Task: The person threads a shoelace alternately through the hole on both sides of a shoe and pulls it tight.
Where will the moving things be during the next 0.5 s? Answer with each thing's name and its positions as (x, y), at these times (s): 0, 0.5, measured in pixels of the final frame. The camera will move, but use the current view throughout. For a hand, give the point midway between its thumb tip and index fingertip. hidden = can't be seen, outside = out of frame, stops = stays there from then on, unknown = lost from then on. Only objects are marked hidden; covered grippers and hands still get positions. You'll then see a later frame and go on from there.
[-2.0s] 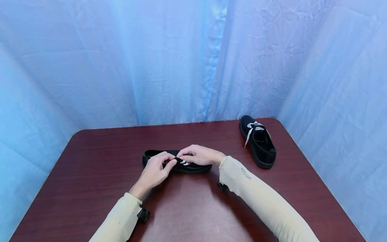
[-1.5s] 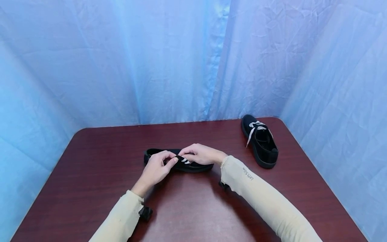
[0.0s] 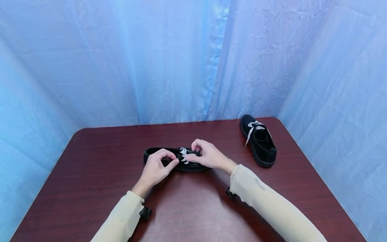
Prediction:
right hand: (190, 155) (188, 165)

